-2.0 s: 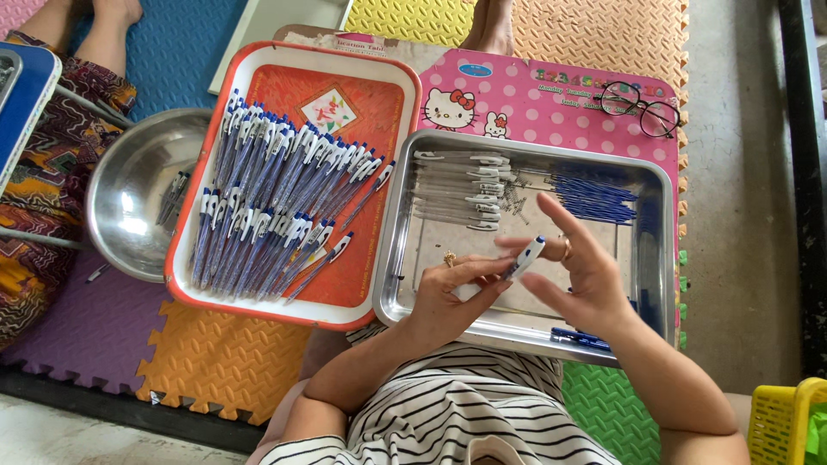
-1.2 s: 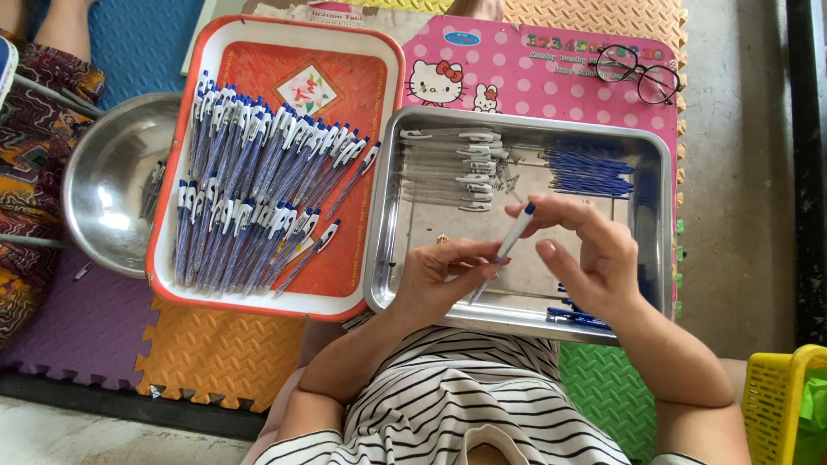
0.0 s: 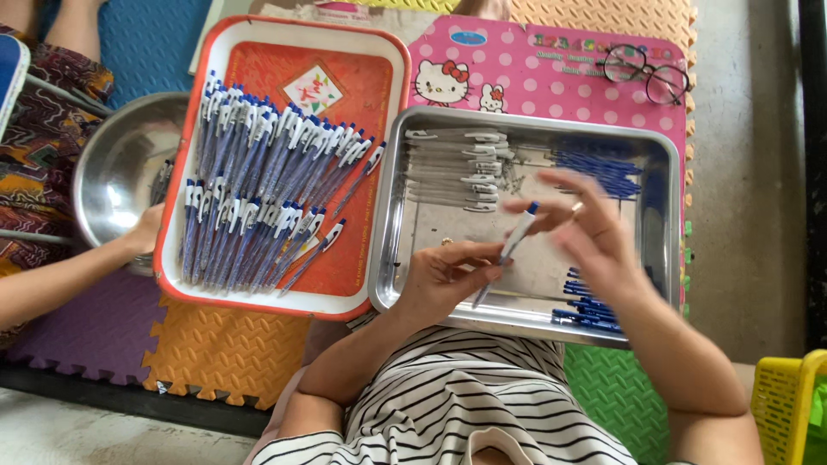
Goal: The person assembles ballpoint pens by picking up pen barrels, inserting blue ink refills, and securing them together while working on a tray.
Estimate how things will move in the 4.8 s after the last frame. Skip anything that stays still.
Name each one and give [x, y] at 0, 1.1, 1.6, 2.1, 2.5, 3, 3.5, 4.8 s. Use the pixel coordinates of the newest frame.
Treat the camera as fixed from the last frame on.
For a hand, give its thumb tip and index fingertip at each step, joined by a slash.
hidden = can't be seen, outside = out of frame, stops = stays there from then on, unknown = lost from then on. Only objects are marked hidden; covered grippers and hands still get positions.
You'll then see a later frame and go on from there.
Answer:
assembled blue and white pen: [505, 253] [521, 266] [509, 261] [495, 261] [506, 267] [515, 272] [508, 260] [519, 261]
left hand: [505, 274]/[508, 245] [507, 286]/[517, 257] [491, 288]/[506, 262] [483, 277]/[496, 252] [498, 283]/[505, 254] [505, 290]/[514, 263] [496, 269]/[509, 258] [496, 270]/[514, 244]
right hand: [548, 237]/[535, 175] [559, 251]/[548, 224] [601, 248]/[591, 209] [539, 224]/[524, 196] [544, 222]/[529, 207] [556, 218]/[553, 216] [547, 231]/[534, 231] [566, 254]/[553, 254]

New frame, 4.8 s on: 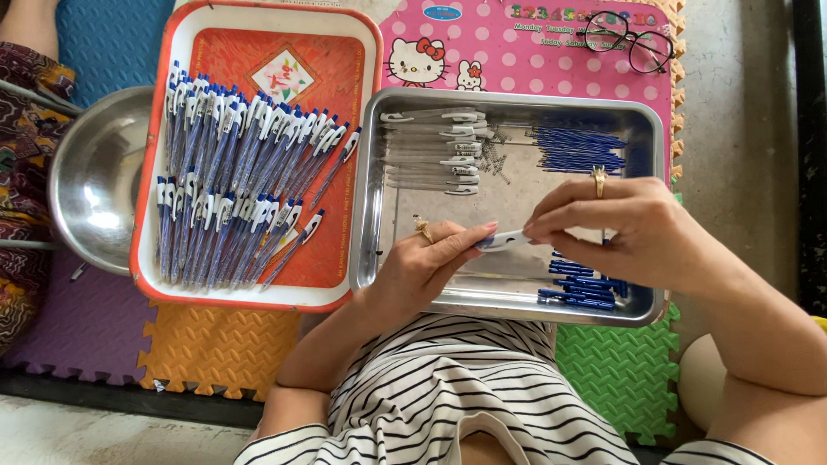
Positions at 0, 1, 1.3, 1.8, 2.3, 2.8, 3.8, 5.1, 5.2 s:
assembled blue and white pen: [496, 243] [502, 253] [500, 252] [503, 248] [504, 238] [501, 241] [498, 219] [401, 185] [402, 180]
left hand: [474, 253]/[491, 225] [482, 274]/[514, 244] [483, 274]/[518, 253] [482, 272]/[512, 241] [485, 264]/[513, 229] [485, 260]/[524, 237] [484, 247]/[502, 205] [404, 197]/[416, 174] [404, 191]/[417, 168]
right hand: [543, 233]/[529, 234] [552, 216]/[541, 210] [555, 215]/[548, 207] [564, 208]/[553, 200] [561, 200]/[545, 184] [557, 178]/[554, 177] [545, 199]/[527, 151] [458, 94]/[426, 78] [469, 50]/[440, 50]

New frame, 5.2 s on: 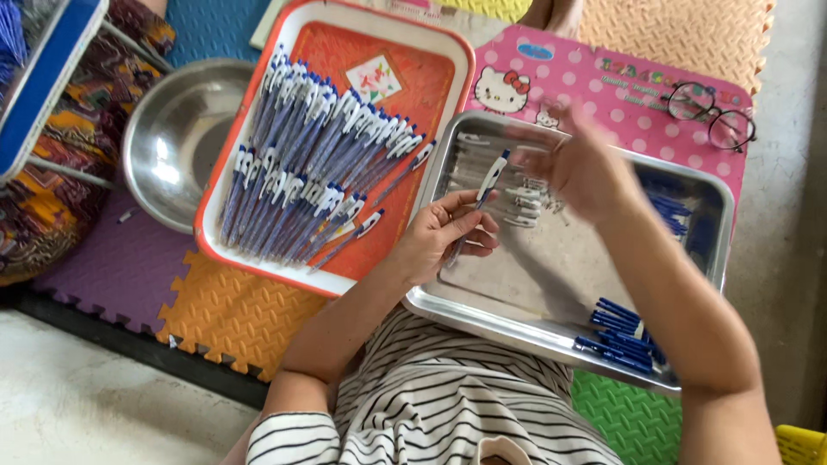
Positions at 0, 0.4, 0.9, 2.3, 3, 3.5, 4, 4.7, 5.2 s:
assembled blue and white pen: [478, 204] [497, 207] [501, 194] [440, 190] [455, 159] [538, 314] [568, 338] [576, 310] [487, 222]
left hand: [479, 215]/[494, 196] [494, 223]/[511, 200] [494, 222]/[500, 194] [437, 203]/[445, 188] [457, 177]/[460, 157] [520, 328]/[539, 306] [554, 348]/[571, 339] [564, 327]/[583, 305] [472, 225]/[512, 229]
right hand: [579, 101]/[544, 95] [576, 146]/[524, 140] [494, 214]/[537, 132] [465, 141]/[459, 140] [456, 174]/[469, 101] [574, 315]/[565, 307] [621, 338]/[610, 333] [637, 342]/[650, 299] [634, 326]/[653, 295]

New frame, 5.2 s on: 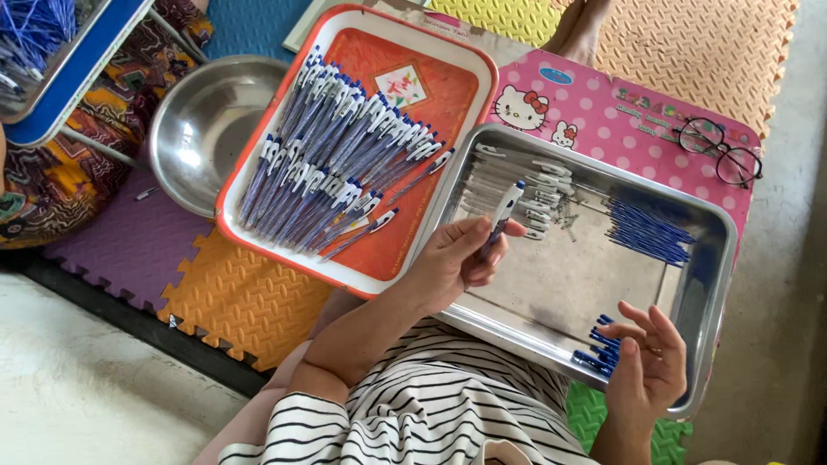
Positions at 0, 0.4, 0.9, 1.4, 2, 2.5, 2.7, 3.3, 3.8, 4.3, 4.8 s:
assembled blue and white pen: [499, 222] [520, 252] [533, 296] [535, 304] [562, 336] [571, 314] [573, 308] [552, 290] [561, 296] [596, 298] [572, 288]
left hand: [485, 223]/[521, 231] [507, 236]/[539, 239] [541, 316]/[559, 233] [541, 326]/[557, 239] [566, 358]/[589, 333] [578, 304]/[591, 321] [577, 303]/[600, 311] [550, 300]/[573, 283] [555, 310]/[576, 289] [582, 316]/[608, 284] [577, 312]/[594, 275]
right hand: [630, 338]/[651, 310] [551, 334]/[534, 316] [517, 347]/[502, 341] [516, 357]/[498, 352] [606, 294]/[599, 291] [624, 266]/[614, 266] [624, 265]/[615, 263] [632, 238]/[599, 226] [642, 262]/[618, 251] [584, 305]/[642, 233] [614, 278]/[611, 223]

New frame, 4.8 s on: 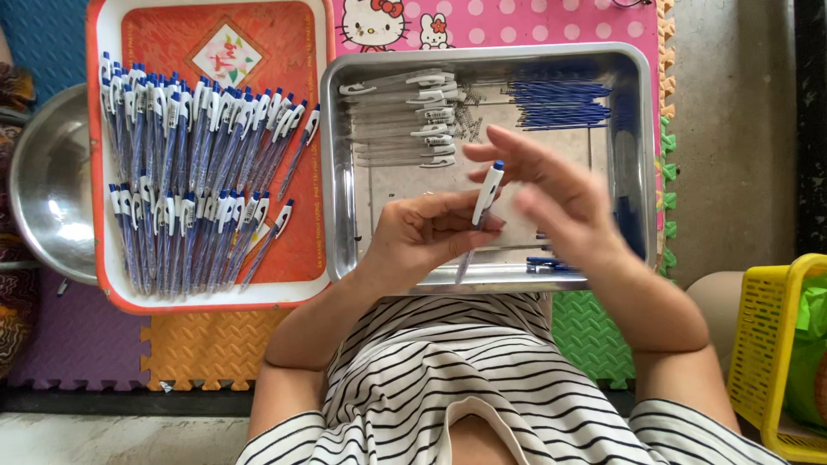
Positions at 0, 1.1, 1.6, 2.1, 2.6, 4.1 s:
assembled blue and white pen: [479, 221] [188, 145] hidden hidden hidden hidden
left hand: [493, 244]/[496, 197] [226, 160]/[194, 127] [277, 136]/[262, 121] [361, 116]/[354, 110] [475, 127]/[482, 126] [475, 206]/[484, 197]
right hand: [504, 203]/[486, 136] [649, 200]/[639, 172] [613, 203]/[603, 174] [579, 147]/[573, 131] [580, 100]/[575, 101] [550, 198]/[547, 196]

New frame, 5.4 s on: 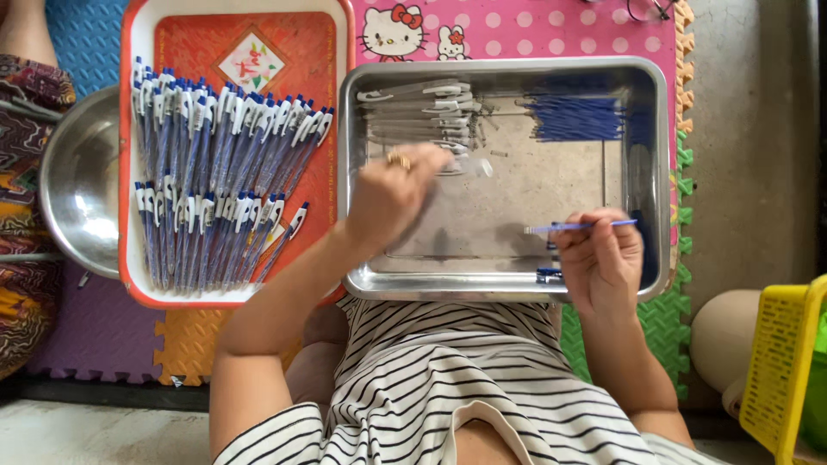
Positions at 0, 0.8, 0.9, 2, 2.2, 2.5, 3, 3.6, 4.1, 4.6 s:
blue ink refill: [584, 226] [548, 225] [483, 258] [476, 237] [469, 226] [472, 238] [479, 264] [487, 296] [485, 281] [485, 281]
clear pen barrel with white clip: [459, 164] [477, 255] [486, 257] [478, 224] [469, 218] [474, 228] [491, 255] [499, 281] [493, 267] [492, 263]
blue pen plunger: hidden hidden hidden [520, 245] [505, 240] [524, 241] [558, 214] [547, 221] [525, 194] hidden
left hand: [434, 160]/[442, 158] [479, 263]/[485, 247] [491, 266]/[494, 245] [494, 248]/[484, 215] [486, 240]/[474, 206] [486, 251]/[475, 216] [492, 269]/[501, 234] [490, 294]/[523, 273] [481, 277]/[518, 247] [488, 274]/[518, 240]
right hand: [605, 227]/[587, 219] [525, 238]/[558, 191] [529, 254]/[512, 206] [529, 265]/[522, 245] [517, 256]/[512, 234] [542, 246]/[542, 232] [586, 209]/[577, 188] [547, 228]/[535, 222] [555, 214]/[534, 179] [544, 227]/[521, 187]

